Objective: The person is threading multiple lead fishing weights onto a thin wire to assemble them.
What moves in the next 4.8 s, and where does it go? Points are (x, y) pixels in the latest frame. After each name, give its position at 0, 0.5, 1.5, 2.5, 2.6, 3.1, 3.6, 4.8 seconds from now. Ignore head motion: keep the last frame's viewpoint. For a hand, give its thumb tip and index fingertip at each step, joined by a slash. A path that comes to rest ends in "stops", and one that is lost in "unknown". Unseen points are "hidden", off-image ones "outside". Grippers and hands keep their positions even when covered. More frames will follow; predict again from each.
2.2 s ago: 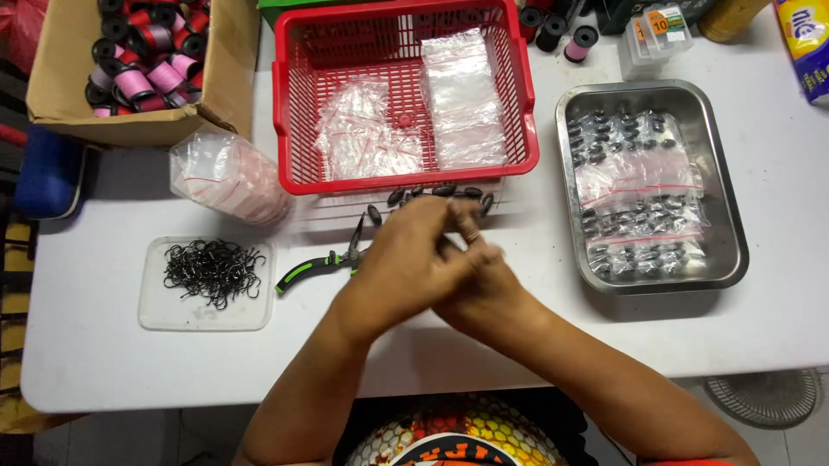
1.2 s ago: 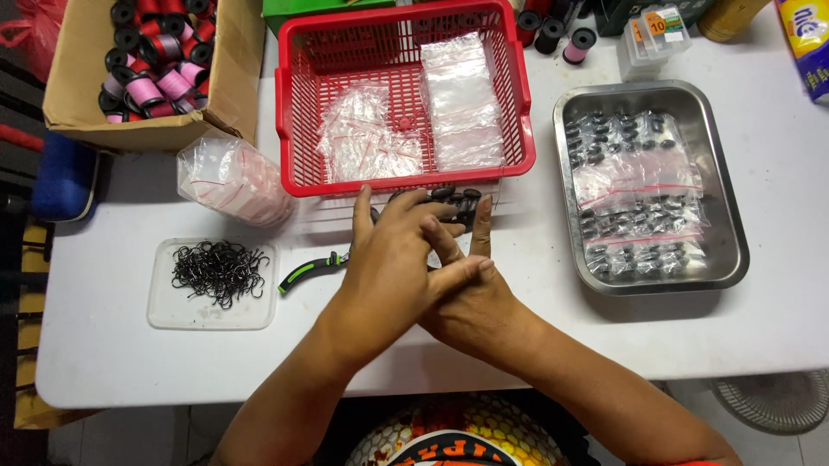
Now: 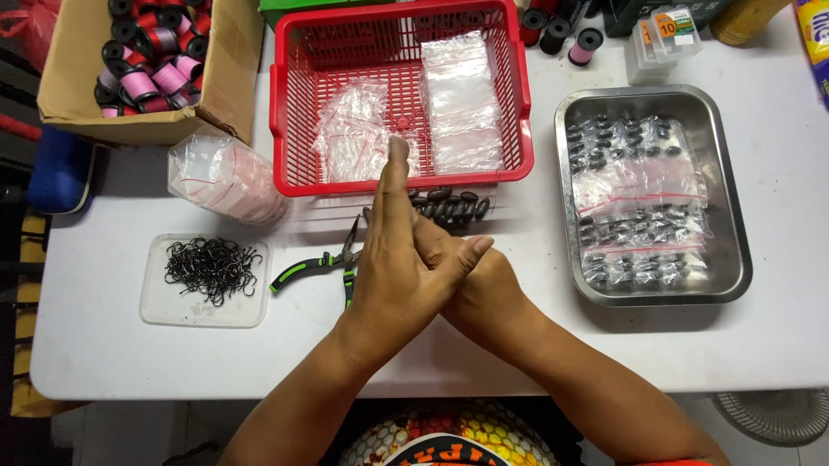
left hand: (487, 241)/(394, 141) (485, 262)/(478, 200) (526, 285)/(532, 230) (484, 278)/(429, 138) (478, 262)/(439, 135) (482, 239)/(484, 199) (483, 242)/(504, 198) (457, 285)/(465, 262)
right hand: (430, 256)/(420, 216) (429, 270)/(433, 239) (463, 298)/(490, 152) (415, 262)/(428, 179) (428, 248)/(424, 187) (425, 244)/(456, 131) (453, 219)/(470, 104) (468, 202)/(470, 225)

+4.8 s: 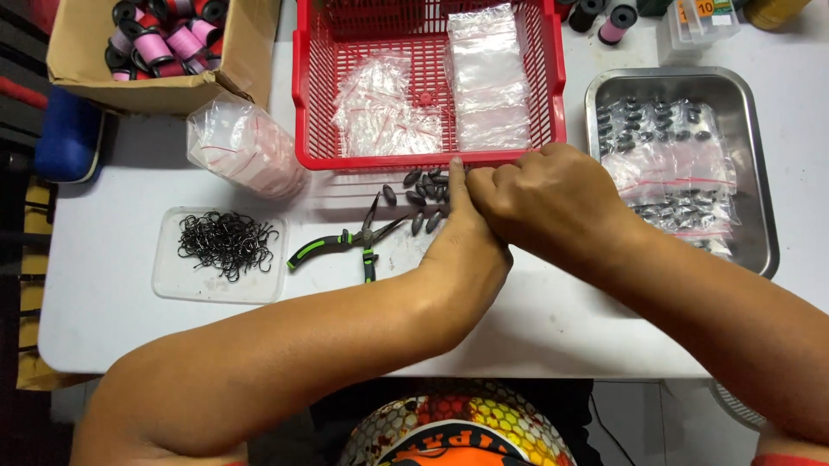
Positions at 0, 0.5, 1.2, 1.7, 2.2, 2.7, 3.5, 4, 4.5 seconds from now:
oval lead fishing weight: (417, 224) (417, 224) (417, 224) (417, 224) (417, 224) hidden hidden (473, 133) (475, 161)
left hand: (483, 261)/(489, 240) (488, 278)/(488, 267) (483, 252)/(488, 258) (379, 200)/(378, 195) (413, 194)/(417, 192) (419, 201)/(413, 191) (441, 201)/(433, 193) (475, 138)/(486, 121) (476, 165)/(482, 144)
right hand: (502, 175)/(503, 198) (509, 191)/(480, 173) (480, 157)/(478, 148) (543, 161)/(541, 156) (544, 165)/(541, 163) (571, 154)/(567, 155) (550, 133)/(538, 126) (565, 111)/(555, 106) (525, 162)/(523, 152)

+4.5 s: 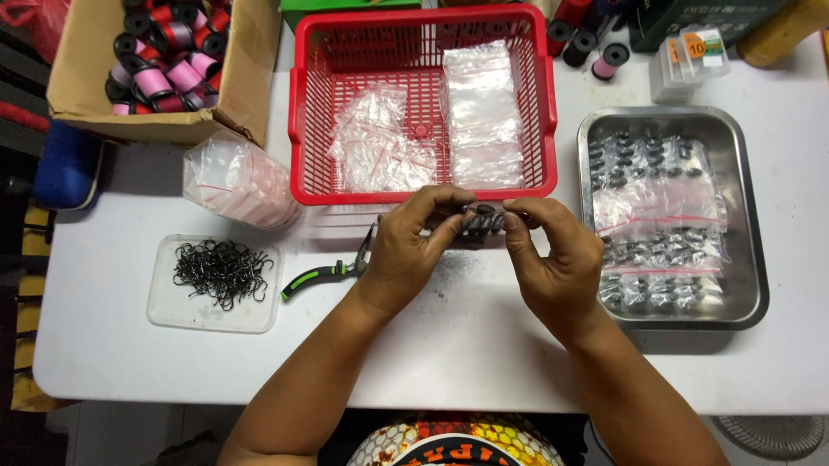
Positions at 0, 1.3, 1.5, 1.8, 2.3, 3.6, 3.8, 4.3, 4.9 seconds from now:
oval lead fishing weight: (464, 211) (466, 220) (458, 222) (463, 230) (469, 230) (479, 236) stops
thin wire: (492, 211) (485, 210) (481, 206) (484, 221) (487, 225) (490, 226) (487, 226) (484, 226) (496, 227)
left hand: (466, 214)/(471, 194) (462, 220)/(461, 207) (457, 223)/(454, 209) (467, 228)/(459, 216) (472, 230)/(467, 216) (483, 240)/(486, 219) (484, 242)/(483, 219) stops
right hand: (513, 214)/(511, 204) (503, 214)/(489, 200) (511, 211)/(494, 198) (514, 227)/(498, 221) (512, 231)/(498, 224) (510, 218)/(496, 212) (503, 216)/(490, 213) (496, 216)/(485, 214) (508, 211)/(497, 206)

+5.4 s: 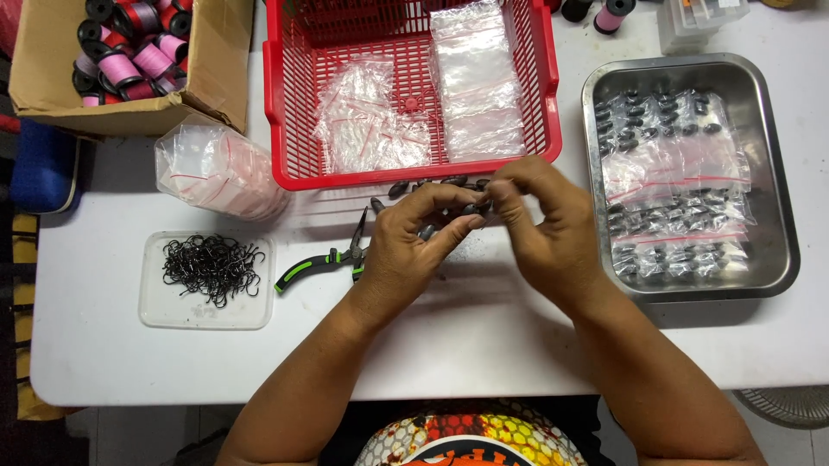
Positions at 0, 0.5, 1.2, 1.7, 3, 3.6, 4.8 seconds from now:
thin wire: (487, 205) (486, 231) (494, 234) (499, 237) (497, 241) (514, 234) (490, 207)
left hand: (483, 216)/(479, 195) (482, 216)/(478, 195) (487, 224)/(483, 206) (489, 223)/(485, 205) (481, 215)/(493, 205) (479, 216)/(497, 212) (479, 217)/(485, 204)
right hand: (498, 178)/(488, 189) (484, 188)/(486, 204) (482, 189)/(485, 221) (502, 177)/(499, 213) (495, 180)/(497, 213) (513, 169)/(512, 204) (492, 173)/(494, 207)

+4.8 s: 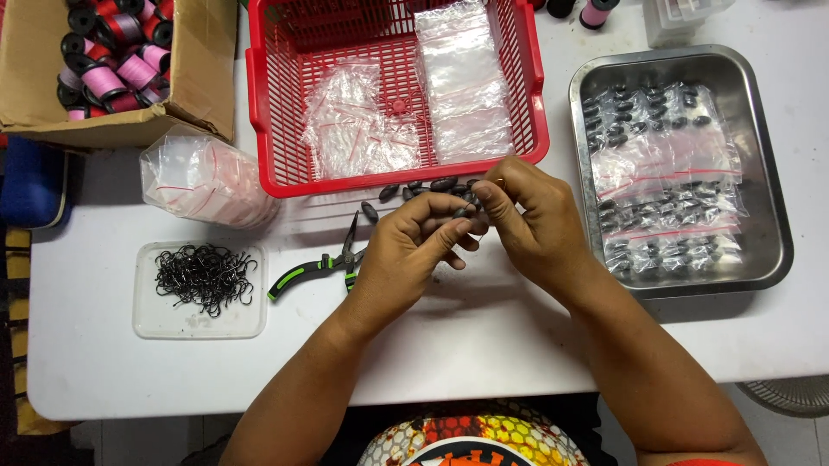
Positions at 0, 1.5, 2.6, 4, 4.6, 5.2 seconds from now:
thin wire: (479, 211) (489, 226) (488, 236) (488, 251) (495, 232) (481, 212)
right hand: (478, 177)/(483, 210) (519, 164)/(505, 213) (486, 180)/(492, 214) (475, 189)/(484, 223) (492, 173)/(498, 211) (480, 172)/(482, 211)

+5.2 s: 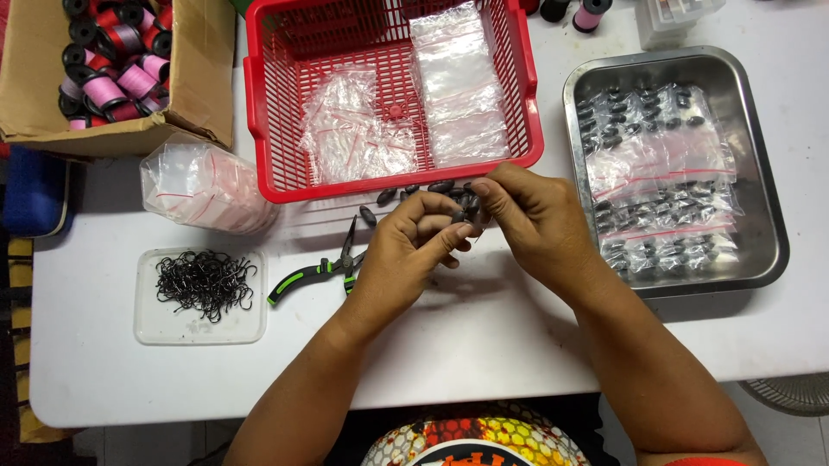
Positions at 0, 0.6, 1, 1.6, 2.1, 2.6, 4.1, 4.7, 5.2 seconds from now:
thin wire: (477, 215) (480, 232) (484, 242) (488, 257) (461, 251) (492, 264) (489, 241) (479, 229) (474, 211)
left hand: (468, 226)/(464, 210) (468, 226)/(467, 214) (469, 227)/(470, 213) (467, 225)/(473, 216) (468, 226)/(485, 219) (468, 229)/(477, 219) (473, 234)/(471, 216) (468, 225)/(466, 214) (464, 222)/(460, 210)
right hand: (474, 175)/(478, 213) (478, 171)/(482, 211) (471, 181)/(482, 220) (470, 187)/(478, 230) (462, 194)/(477, 236) (460, 195)/(479, 232) (478, 169)/(496, 217) (477, 176)/(480, 211) (484, 171)/(473, 193)

